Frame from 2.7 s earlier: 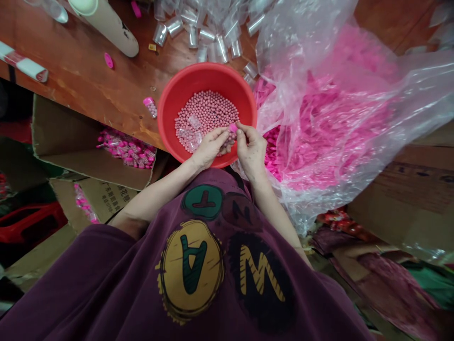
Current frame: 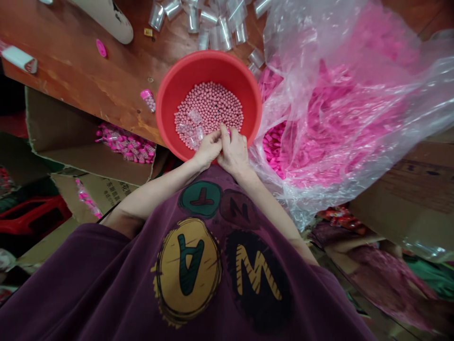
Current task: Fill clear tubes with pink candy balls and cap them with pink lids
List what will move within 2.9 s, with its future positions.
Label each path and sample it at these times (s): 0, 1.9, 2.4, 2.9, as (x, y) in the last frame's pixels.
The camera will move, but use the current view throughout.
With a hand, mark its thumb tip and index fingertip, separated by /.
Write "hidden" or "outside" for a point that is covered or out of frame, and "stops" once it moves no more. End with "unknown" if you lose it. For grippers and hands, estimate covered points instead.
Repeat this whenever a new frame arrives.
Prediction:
clear plastic tube: (195, 117) hidden (198, 89) (225, 103)
left hand: (229, 136)/(232, 136) (212, 124)/(208, 124) (199, 104)/(203, 91) (221, 119)/(226, 116)
right hand: (220, 147)/(219, 123) (204, 126)/(202, 131) (215, 134)/(213, 129) (275, 149)/(268, 144)

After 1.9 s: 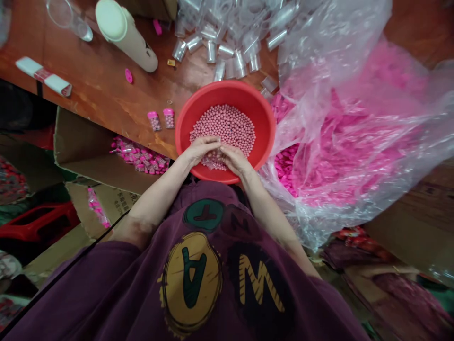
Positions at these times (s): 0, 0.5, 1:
clear plastic tube: hidden (212, 111) (236, 123)
left hand: (225, 144)/(221, 143) (212, 124)/(217, 112) (233, 137)/(237, 135)
right hand: (219, 146)/(215, 149) (228, 153)/(225, 146) (286, 167)/(278, 162)

